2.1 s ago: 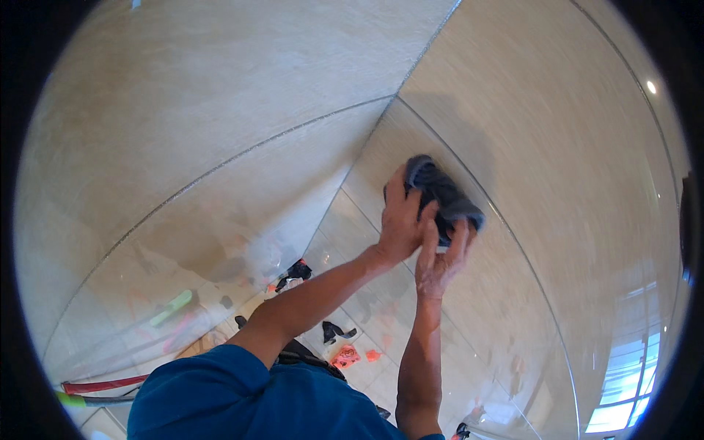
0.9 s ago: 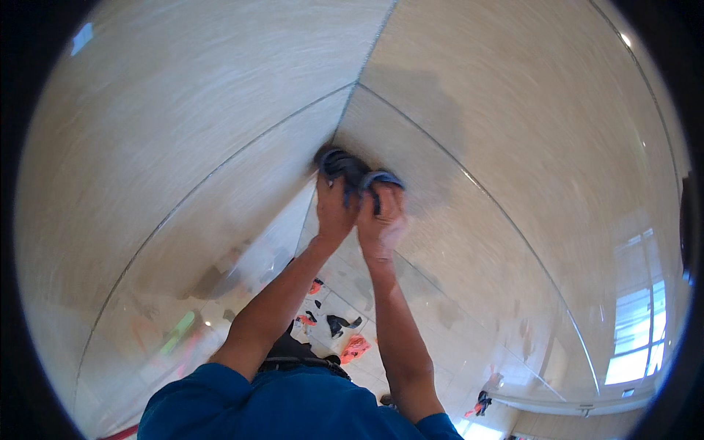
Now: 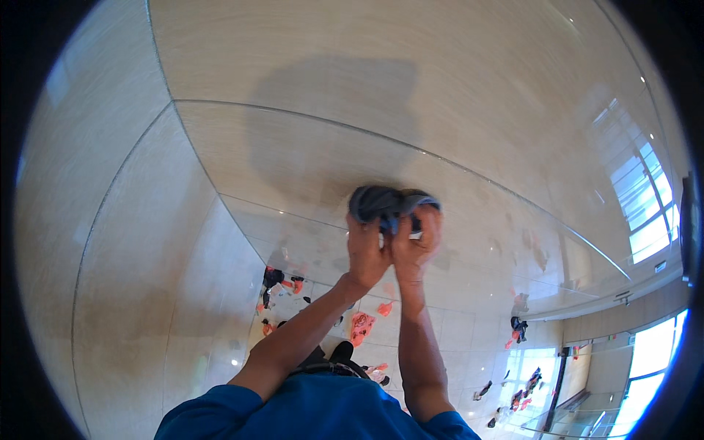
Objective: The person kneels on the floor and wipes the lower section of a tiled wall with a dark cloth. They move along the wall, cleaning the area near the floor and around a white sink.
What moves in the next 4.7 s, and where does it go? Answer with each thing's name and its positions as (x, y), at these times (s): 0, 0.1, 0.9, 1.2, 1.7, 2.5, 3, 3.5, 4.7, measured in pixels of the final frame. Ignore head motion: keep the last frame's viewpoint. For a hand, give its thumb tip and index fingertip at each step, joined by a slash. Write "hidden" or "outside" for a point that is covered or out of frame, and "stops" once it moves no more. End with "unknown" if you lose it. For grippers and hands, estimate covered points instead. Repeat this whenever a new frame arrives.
dark gray-blue cloth: (392, 205) (410, 206) (347, 228) (317, 222) (403, 251) (262, 210) (255, 218) (252, 218) (319, 242)
left hand: (388, 232)/(382, 210) (402, 234)/(399, 210) (329, 245)/(327, 224) (311, 239)/(303, 216) (391, 258)/(384, 240) (247, 211)/(242, 206) (253, 220)/(255, 221) (263, 223)/(268, 223) (322, 252)/(320, 248)
right hand: (408, 218)/(411, 209) (426, 218)/(431, 211) (362, 237)/(368, 232) (333, 231)/(339, 229) (416, 257)/(422, 257) (279, 219)/(282, 215) (263, 228)/(262, 219) (257, 221)/(255, 212) (326, 250)/(323, 242)

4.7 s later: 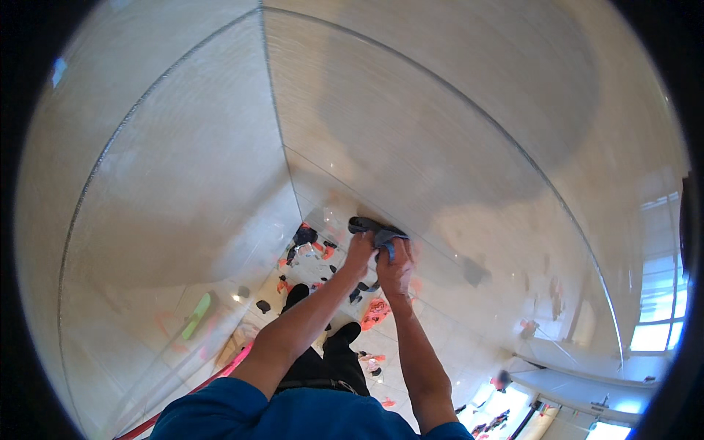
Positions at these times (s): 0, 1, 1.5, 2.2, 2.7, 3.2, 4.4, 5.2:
dark gray-blue cloth: (380, 232) (346, 205) (402, 252) (485, 288) (463, 278) (467, 286) (381, 238) (403, 257)
left hand: (377, 241)/(376, 235) (332, 199)/(335, 198) (391, 243)/(390, 242) (476, 278)/(476, 275) (454, 268)/(451, 268) (462, 285)/(457, 277) (376, 238)/(371, 229) (393, 257)/(387, 254)
right hand: (388, 248)/(389, 239) (361, 228)/(366, 217) (415, 268)/(420, 262) (490, 299)/(500, 294) (470, 291)/(480, 286) (469, 300)/(478, 294) (383, 255)/(394, 248) (408, 271)/(413, 267)

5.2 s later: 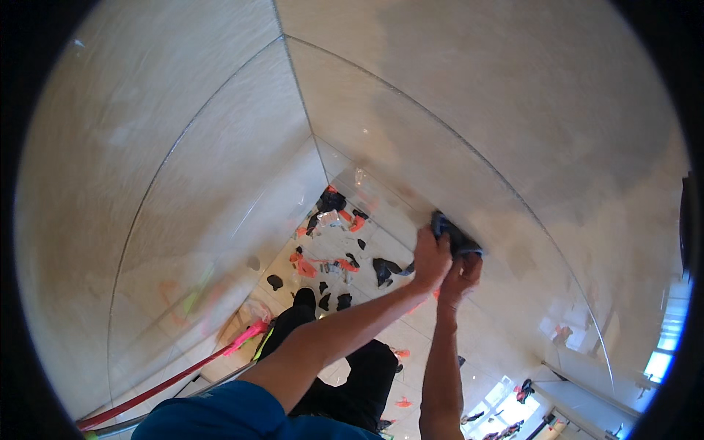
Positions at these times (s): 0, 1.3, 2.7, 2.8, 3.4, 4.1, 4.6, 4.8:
dark gray-blue cloth: (455, 235) (351, 155) (345, 179) (345, 179) (349, 186) (393, 178) (392, 193) (413, 188)
left hand: (443, 234)/(435, 229) (347, 155)/(338, 137) (347, 183)/(338, 174) (347, 184)/(339, 175) (353, 191)/(350, 189) (384, 191)/(381, 172) (383, 196)/(377, 184) (397, 194)/(392, 181)
right hand: (459, 255)/(466, 251) (363, 182)/(362, 172) (354, 198)/(354, 190) (354, 198)/(354, 191) (353, 205)/(353, 196) (398, 198)/(401, 192) (404, 207)/(409, 203) (421, 207)/(426, 203)

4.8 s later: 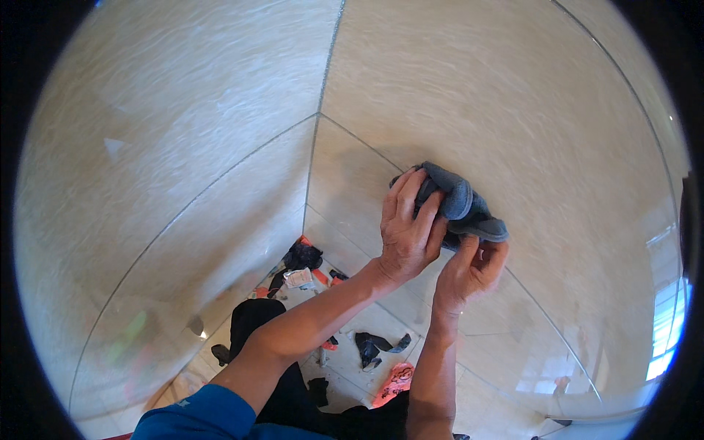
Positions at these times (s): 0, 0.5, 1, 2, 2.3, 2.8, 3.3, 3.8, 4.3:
dark gray-blue cloth: (460, 206) (412, 230) (385, 245) (363, 256) (343, 260) (360, 282) (367, 290) (397, 312) (404, 289)
left hand: (435, 218)/(434, 194) (404, 242)/(402, 220) (372, 243)/(375, 235) (349, 251)/(351, 243) (338, 257)/(343, 251) (353, 280)/(355, 273) (359, 285)/(357, 279) (390, 308)/(389, 303) (391, 281)/(388, 277)
right hand: (468, 235)/(477, 228) (426, 253)/(429, 243) (399, 264)/(398, 257) (373, 273)/(371, 267) (359, 276)/(357, 271) (370, 298)/(370, 293) (373, 298)/(380, 295) (401, 317)/(406, 313) (412, 300)/(420, 299)

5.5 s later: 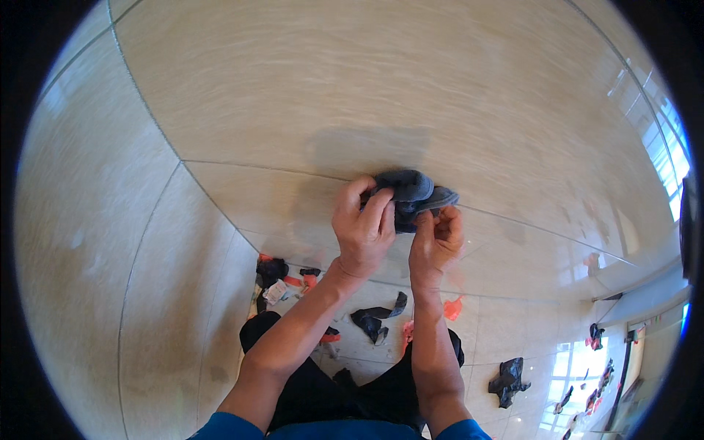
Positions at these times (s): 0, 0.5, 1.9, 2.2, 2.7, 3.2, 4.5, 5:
dark gray-blue cloth: (411, 196) (432, 214) (446, 257) (424, 273) (413, 281) (395, 284) (379, 279) (433, 283)
left hand: (384, 202)/(387, 194) (411, 217)/(419, 210) (424, 264)/(434, 254) (406, 280)/(415, 269) (398, 285)/(399, 277) (382, 285)/(377, 278) (364, 276)/(365, 274) (423, 280)/(420, 276)
right hand: (419, 213)/(428, 211) (439, 228)/(446, 227) (456, 263)/(461, 262) (436, 277)/(441, 273) (423, 285)/(423, 276) (409, 287)/(410, 279) (400, 280)/(398, 277) (448, 284)/(442, 276)

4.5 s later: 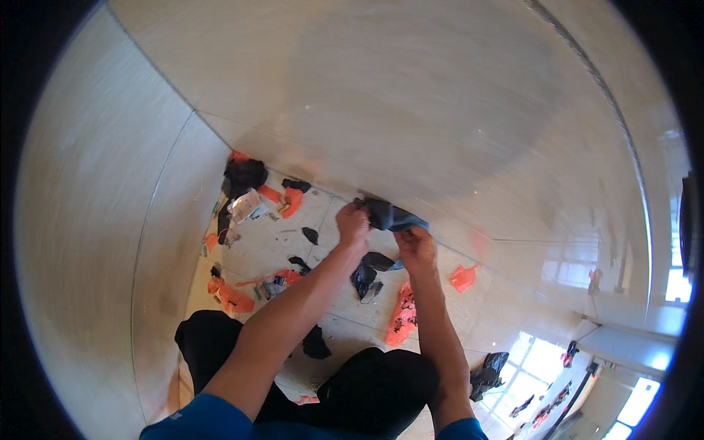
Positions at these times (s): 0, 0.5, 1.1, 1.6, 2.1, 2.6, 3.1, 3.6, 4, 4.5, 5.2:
dark gray-blue cloth: (389, 217) (456, 244) (457, 245) (463, 256) (544, 261) (608, 264) (622, 263) (624, 268) (589, 271) (613, 269) (614, 265)
left hand: (370, 207)/(373, 204) (448, 238)/(446, 231) (452, 237)/(448, 233) (457, 248)/(454, 243) (539, 259)/(532, 249) (592, 269)/(621, 243) (612, 264)/(646, 256) (616, 265)/(647, 264) (586, 272)/(614, 270) (606, 267)/(617, 250) (595, 277)/(614, 277)
right hand: (415, 226)/(415, 221) (471, 250)/(467, 237) (471, 248)/(467, 239) (473, 255)/(466, 245) (556, 269)/(555, 271) (607, 258)/(627, 260) (618, 261)/(627, 259) (621, 266)/(626, 265) (585, 270)/(589, 270) (604, 274)/(616, 275) (598, 260)/(609, 263)

